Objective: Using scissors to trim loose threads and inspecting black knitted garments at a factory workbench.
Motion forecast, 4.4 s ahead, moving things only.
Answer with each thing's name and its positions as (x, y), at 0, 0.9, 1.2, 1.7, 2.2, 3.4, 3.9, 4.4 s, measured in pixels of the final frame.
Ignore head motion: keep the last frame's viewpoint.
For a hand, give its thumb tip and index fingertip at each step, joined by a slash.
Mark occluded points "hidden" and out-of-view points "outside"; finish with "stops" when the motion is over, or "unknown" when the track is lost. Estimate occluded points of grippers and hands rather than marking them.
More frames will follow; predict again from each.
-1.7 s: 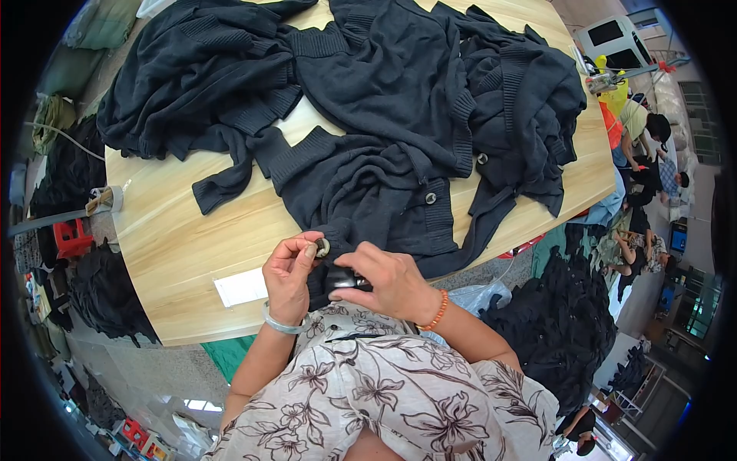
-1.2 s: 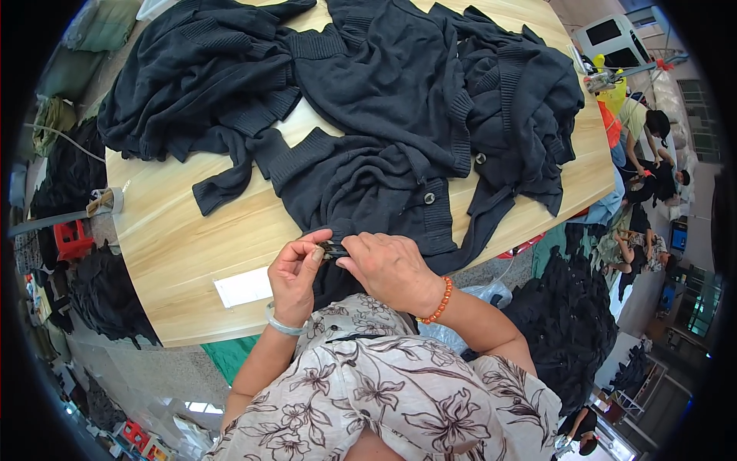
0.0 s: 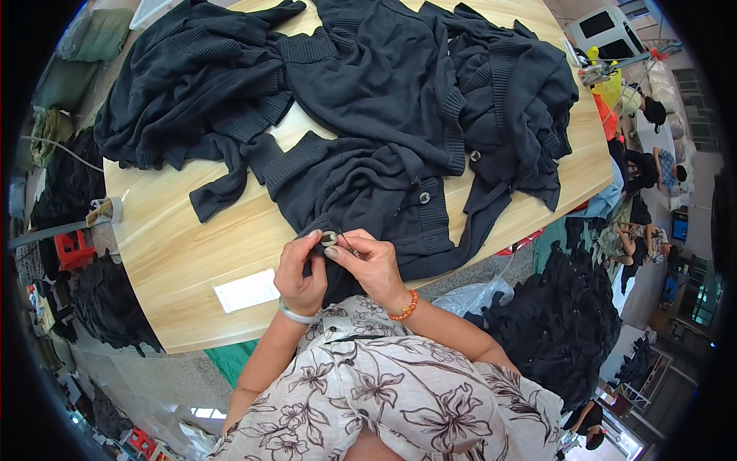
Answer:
black thread snips: (349, 245) (344, 250) (341, 257) (335, 265) (339, 254) (327, 238) (340, 239) (356, 246)
black buttoned knit cardigan: (357, 204) (356, 204) (356, 204) (354, 203) (354, 204) (356, 203) (349, 205) (341, 203)
left hand: (315, 250)/(312, 232) (321, 253)/(324, 236) (313, 250)/(315, 245) (319, 252)/(321, 241) (316, 247)/(317, 240) (303, 236)/(306, 234) (226, 233)/(232, 235) (310, 252)/(321, 250)
right hand: (332, 252)/(328, 241) (338, 255)/(339, 246) (339, 257)/(335, 246) (341, 256)/(336, 251) (337, 255)/(337, 239) (330, 246)/(342, 236) (347, 237)/(339, 225) (340, 248)/(336, 242)

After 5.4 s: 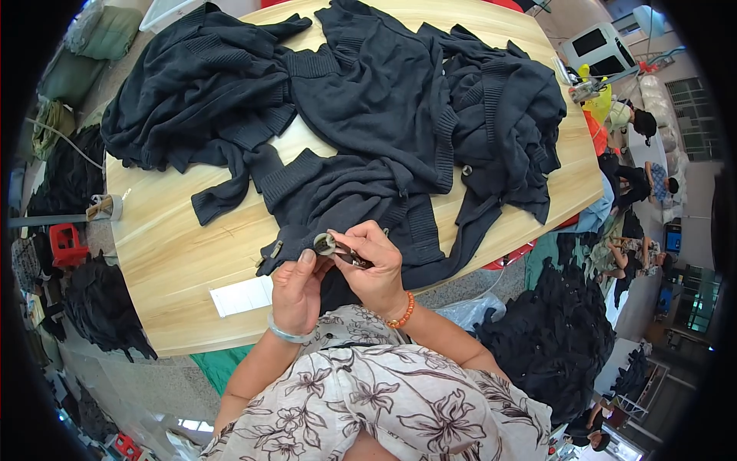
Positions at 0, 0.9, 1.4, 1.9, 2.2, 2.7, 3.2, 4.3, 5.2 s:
black thread snips: (349, 255) (371, 236) (346, 275) (374, 263) (352, 251) (335, 261) (344, 255) (347, 264) (348, 253)
left hand: (302, 254)/(321, 250) (302, 246)/(317, 247) (314, 251)/(323, 263) (314, 249)/(330, 249) (315, 263)/(292, 244) (324, 265)/(325, 251) (314, 256)/(315, 254) (293, 245)/(302, 225) (325, 259)/(300, 219)
right hand: (332, 256)/(331, 229) (347, 245)/(348, 241) (354, 262)/(338, 252) (354, 257)/(361, 254) (335, 253)/(342, 252) (338, 259)/(335, 251) (347, 266)/(352, 251) (331, 270)/(345, 240) (341, 253)/(339, 241)

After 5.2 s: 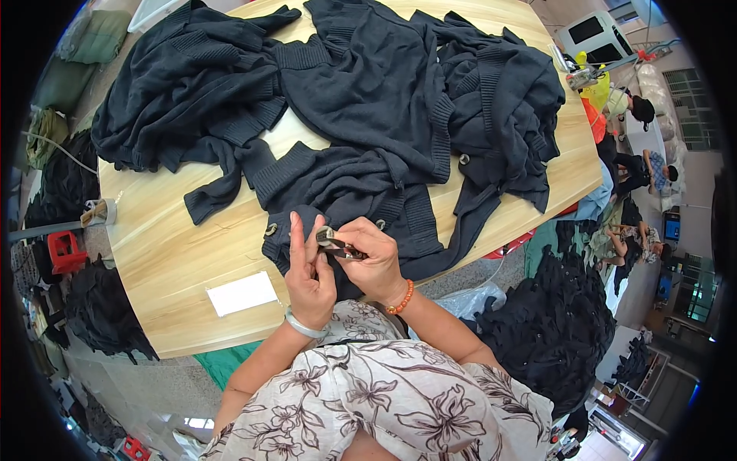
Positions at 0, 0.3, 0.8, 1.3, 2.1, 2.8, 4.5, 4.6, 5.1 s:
black thread snips: (343, 249) (357, 248) (355, 243) (357, 243) (356, 246) (338, 255) (326, 257) (326, 260) (344, 250)
left hand: (320, 255)/(293, 215) (325, 250)/(301, 211) (328, 255)/(337, 231) (321, 251)/(333, 238) (332, 257)/(334, 250) (319, 252)/(320, 250) (305, 248)/(296, 229) (304, 246)/(294, 229) (293, 237)/(292, 224)
right hand: (336, 249)/(334, 236) (340, 243)/(344, 239) (340, 249)/(342, 249) (337, 252)/(341, 254) (336, 252)/(339, 254) (343, 265)/(351, 248) (324, 259)/(321, 244) (324, 262)/(323, 249) (334, 261)/(341, 237)

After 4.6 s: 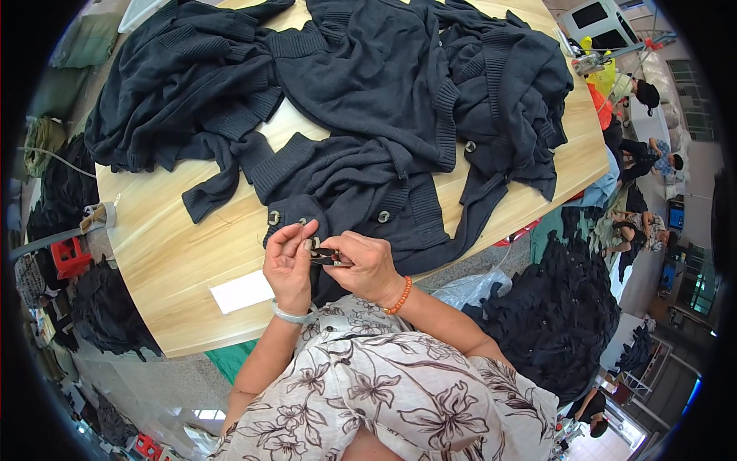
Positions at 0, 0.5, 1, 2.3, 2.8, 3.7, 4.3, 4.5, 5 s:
black thread snips: (330, 257) (349, 246) (332, 248) (336, 245) (346, 222) (333, 270) (329, 281) (326, 284) (340, 281)
black buttoned knit cardigan: (351, 197) (349, 198) (351, 199) (352, 198) (344, 204) (342, 213) (346, 229) stops
left hand: (307, 242)/(296, 225) (295, 233)/(293, 219) (300, 233)/(299, 221) (304, 233)/(303, 222) (231, 235)/(226, 221) (299, 265)/(308, 253) (269, 262)/(284, 242) (278, 272)/(291, 257) (293, 269)/(306, 258)
right hand: (329, 259)/(327, 246) (338, 258)/(345, 233) (328, 256)/(343, 246) (331, 254)/(346, 239) (344, 232)/(338, 211) (347, 260)/(334, 247) (319, 292)/(309, 256) (319, 288)/(296, 261) (343, 291)/(346, 262)

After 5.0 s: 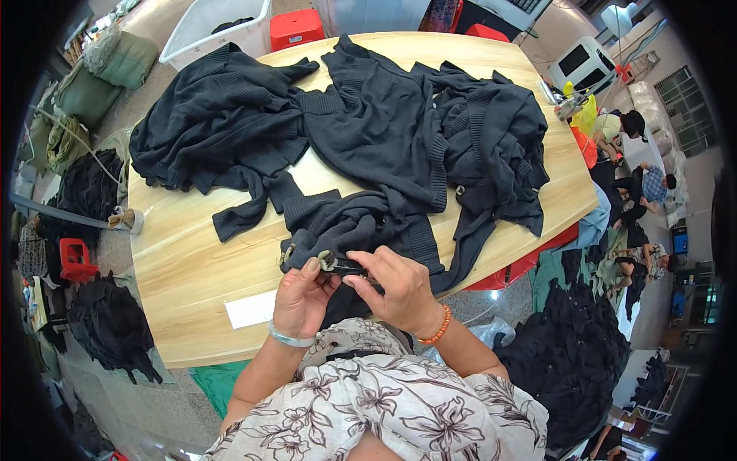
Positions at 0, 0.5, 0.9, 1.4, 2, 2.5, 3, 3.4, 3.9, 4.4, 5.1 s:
black thread snips: (349, 269) (344, 263) (363, 255) (374, 256) (373, 252) (344, 263) (393, 251) (361, 267) (359, 268) (396, 253) (352, 292)
black buttoned knit cardigan: (359, 234) (366, 231) (364, 230) (365, 229) (370, 226) (388, 239) (366, 227) (361, 230) (364, 230) (366, 229) (358, 235)
left hand: (312, 261)/(323, 254) (318, 260)/(328, 252) (313, 256)/(323, 250) (317, 251)/(332, 248) (340, 258)/(342, 242) (325, 253)/(330, 249) (340, 257)/(341, 243) (344, 264)/(348, 259) (347, 263)/(347, 266) (326, 247)/(334, 246) (316, 250)/(342, 252)
right hand: (351, 278)/(355, 252) (346, 272)/(357, 259) (357, 260)/(366, 249) (346, 266)/(358, 242) (356, 250)/(355, 233) (352, 259)/(350, 244) (374, 240)/(376, 243) (368, 265)/(360, 245) (375, 262)/(372, 254) (378, 254)/(379, 246) (367, 280)/(352, 267)

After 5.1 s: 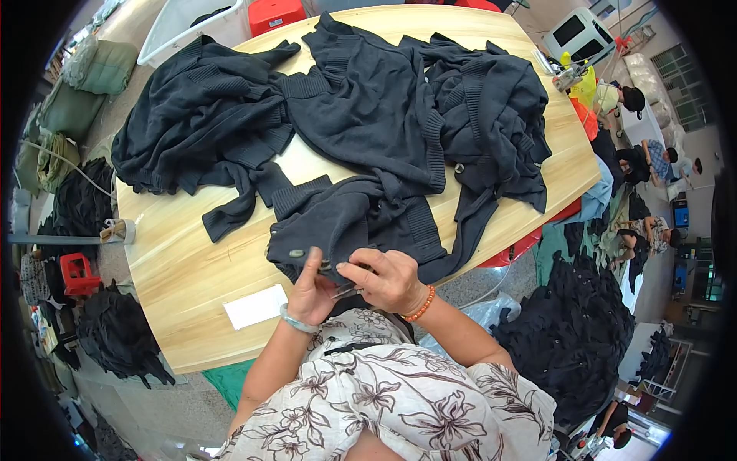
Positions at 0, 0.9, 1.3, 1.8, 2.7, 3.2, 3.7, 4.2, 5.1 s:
black thread snips: (349, 290) (366, 265) (376, 255) (359, 266) (376, 254) (360, 257) (361, 259) (374, 254) (367, 263)
left hand: (308, 246)/(336, 246) (331, 262)/(339, 248) (343, 261)/(344, 245) (346, 261)/(341, 244) (340, 259)/(342, 249) (342, 262)/(343, 253) (349, 265)/(351, 256) (350, 265)/(352, 257) (355, 269)/(356, 258)
right hand: (365, 275)/(347, 264) (356, 267)/(351, 242) (356, 259)/(355, 249) (357, 256)/(360, 244) (359, 260)/(363, 248) (366, 266)/(375, 250) (368, 269)/(376, 256) (374, 265)/(385, 258) (373, 270)/(385, 264)

